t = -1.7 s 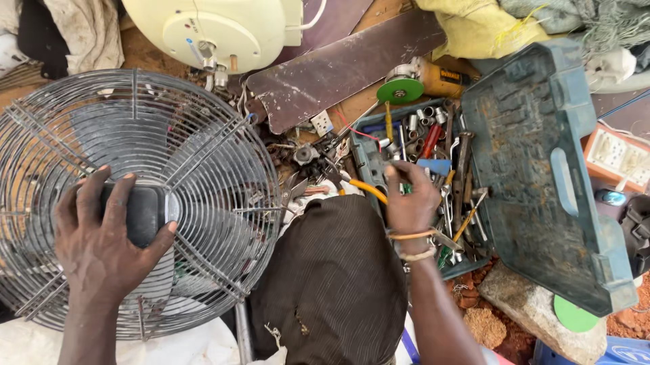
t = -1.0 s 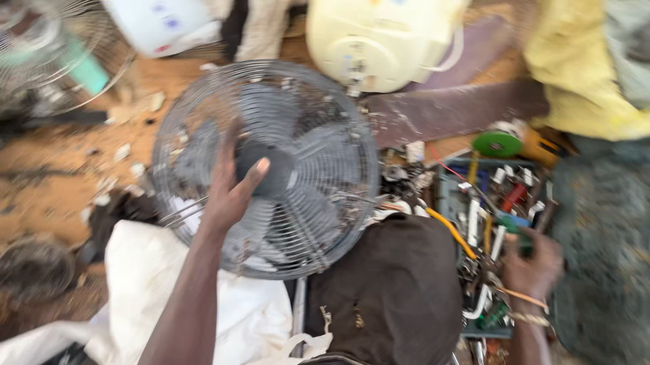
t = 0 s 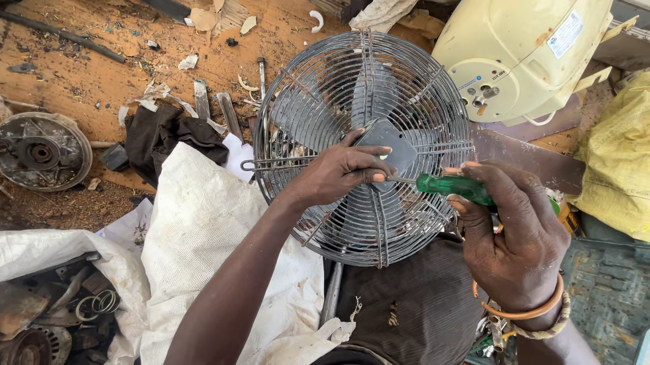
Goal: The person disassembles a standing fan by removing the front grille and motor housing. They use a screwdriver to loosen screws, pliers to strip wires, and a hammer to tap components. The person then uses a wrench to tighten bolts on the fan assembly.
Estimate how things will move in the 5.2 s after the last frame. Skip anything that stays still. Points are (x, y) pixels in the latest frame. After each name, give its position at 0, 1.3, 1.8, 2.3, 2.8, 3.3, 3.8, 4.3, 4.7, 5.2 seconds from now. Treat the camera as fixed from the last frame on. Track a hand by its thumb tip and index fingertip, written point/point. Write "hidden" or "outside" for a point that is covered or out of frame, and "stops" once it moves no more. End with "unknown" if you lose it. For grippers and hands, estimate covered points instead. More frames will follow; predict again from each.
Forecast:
green-handled screwdriver: (447, 187) (438, 173) (421, 187) (411, 172) (434, 172) (432, 168) (508, 150) (473, 142) (473, 150) (456, 155)
left hand: (384, 182)/(395, 177) (409, 185)/(425, 169) (399, 187)/(409, 175) (380, 197)/(381, 144) (381, 207)/(374, 135) (382, 208)/(375, 135) (393, 199)/(392, 126) (406, 186)/(413, 121) (420, 158)/(418, 150) (402, 188)/(408, 114)
right hand: (455, 192)/(475, 166) (476, 198)/(505, 174) (453, 212)/(435, 207) (389, 181)/(400, 166) (392, 182)/(403, 156) (396, 180)/(401, 164) (466, 149)/(482, 141) (442, 147)/(454, 141) (483, 142)/(489, 128) (533, 119)/(495, 162)

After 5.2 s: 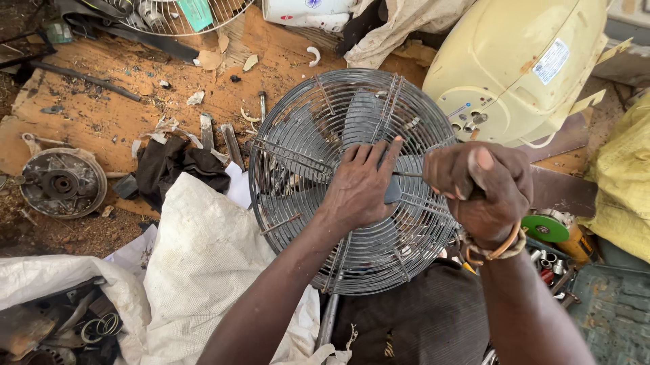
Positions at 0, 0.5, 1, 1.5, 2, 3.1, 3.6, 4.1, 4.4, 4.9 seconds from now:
green-handled screwdriver: (421, 176) (444, 179) (437, 177) (440, 156) (443, 158) (413, 233) (393, 219) stops
square black junction box cover: (380, 182) (380, 178) (379, 177) (378, 176) (377, 177) (337, 195) (357, 228) (369, 245) (370, 252) (378, 244)
left hand: (391, 210)/(394, 137) (393, 207)/(380, 140) (388, 204)/(380, 138) (386, 212)/(381, 139) (386, 211)/(379, 138) (322, 172)/(356, 158) (317, 199)/(375, 185) (348, 218)/(376, 213) (334, 210)/(371, 214) (338, 222)/(356, 229)
right hand: (486, 141)/(459, 183) (480, 190)/(456, 179) (464, 193)/(455, 175) (421, 168)/(423, 152) (416, 166)/(418, 150) (393, 245)/(392, 232) (389, 249)/(378, 229) (390, 224)/(387, 215) (393, 234)/(396, 215) (412, 232)/(406, 215)

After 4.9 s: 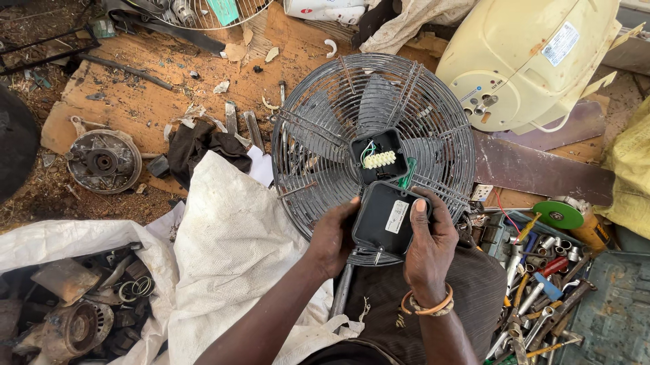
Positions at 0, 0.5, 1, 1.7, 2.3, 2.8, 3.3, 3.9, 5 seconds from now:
square black junction box cover: (388, 218) (394, 222) (396, 218) (401, 222) (354, 231) (251, 237) hidden hidden hidden
cream terminal block: (379, 159) (379, 159) (379, 159) (379, 159) (379, 159) (379, 159) (379, 159) (380, 147) (357, 130)
left hand: (350, 198)/(367, 207) (349, 208)/(367, 224) (368, 243)/(368, 241) (222, 227)/(231, 227) (319, 251)/(311, 226) (223, 239)/(226, 227) (188, 229)/(182, 217) (378, 157)/(373, 140) (365, 138)/(358, 120)
right hand: (420, 204)/(415, 190) (380, 250)/(428, 189) (395, 236)/(422, 194) (406, 233)/(424, 193) (383, 233)/(388, 209) (377, 244)/(369, 234) (384, 243)/(377, 231) (402, 264)/(395, 256) (384, 170)/(390, 166)

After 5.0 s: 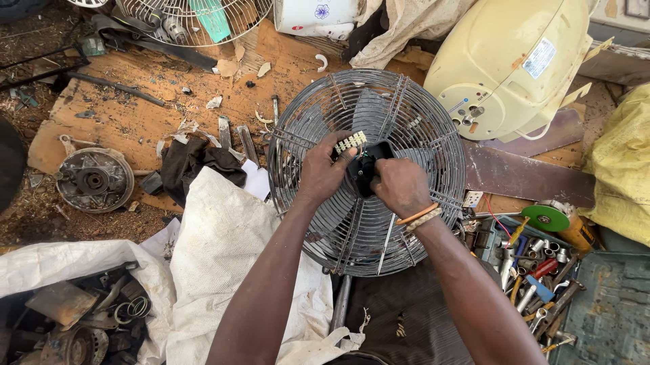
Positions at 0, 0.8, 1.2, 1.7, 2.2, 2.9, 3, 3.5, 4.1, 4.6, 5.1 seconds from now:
cream terminal block: (349, 143) (356, 153) (344, 168) (309, 150) (310, 151) (308, 146) (311, 145) (332, 144) (335, 146) (330, 138) (331, 151)
blue-handled metal snips: hidden hidden hidden hidden hidden (432, 235) (454, 231) (579, 271) (495, 331) (494, 304) (360, 232)
left hand: (357, 150)/(349, 132) (361, 164)/(353, 135) (351, 173)/(338, 163) (324, 157)/(297, 148) (324, 160)/(296, 146) (321, 152)/(295, 140) (324, 152)/(299, 140) (331, 148)/(320, 138) (336, 151)/(325, 141) (339, 138)/(325, 126) (327, 160)/(322, 146)
right hand: (376, 180)/(382, 177) (350, 300)/(346, 294) (529, 295)/(526, 292) (474, 247)/(479, 243) (437, 238)/(435, 222) (453, 235)/(454, 224) (478, 235)/(475, 226) (625, 275)/(599, 264) (479, 352)/(473, 293) (472, 326)/(451, 275) (365, 252)/(338, 245)

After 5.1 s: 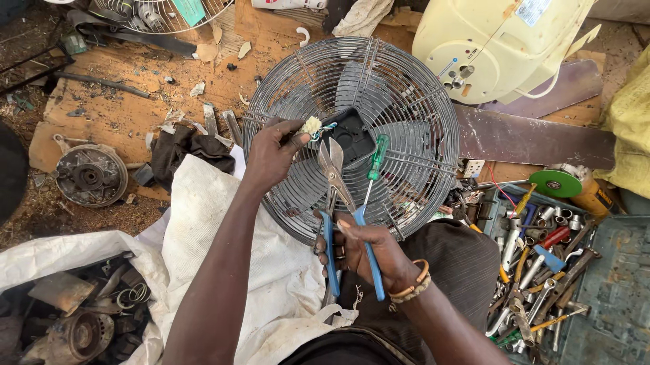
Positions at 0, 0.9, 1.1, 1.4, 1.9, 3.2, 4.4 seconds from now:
blue-handled metal snips: (343, 208) (353, 195) (352, 196) (350, 193) (336, 204) (336, 204) (328, 206)
right hand: (348, 227)/(323, 222) (354, 201)/(331, 205) (354, 203)/(330, 206) (344, 204)/(329, 206) (325, 212)/(314, 211) (322, 213)/(313, 214) (313, 212)/(316, 217)

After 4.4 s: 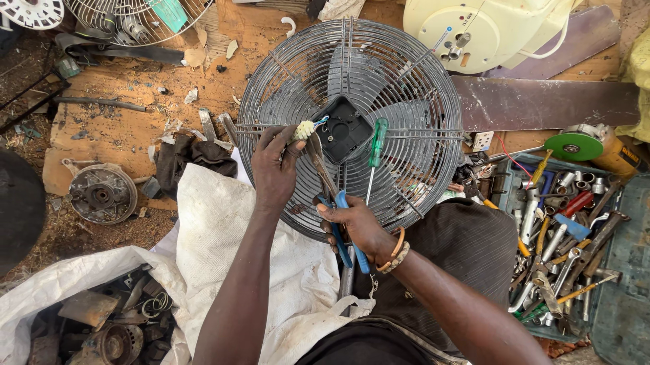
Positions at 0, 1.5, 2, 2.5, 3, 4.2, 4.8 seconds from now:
cream terminal block: (304, 130) (299, 137) (287, 135) (294, 141) (285, 135) hidden hidden
blue-handled metal snips: (333, 199) (333, 208) (334, 209) (329, 208) (327, 210) (374, 246) (609, 246)
left hand: (305, 143)/(297, 126) (300, 148)/(292, 134) (291, 145)/(284, 131) (296, 151)/(286, 136) (291, 147)/(283, 136) (22, 329)/outside (322, 126)/(318, 115)
right hand: (319, 207)/(323, 211) (321, 214)/(326, 222) (321, 219)/(327, 228) (311, 218)/(324, 225) (313, 223)/(322, 232) (370, 256)/(348, 243) (576, 250)/(585, 237)

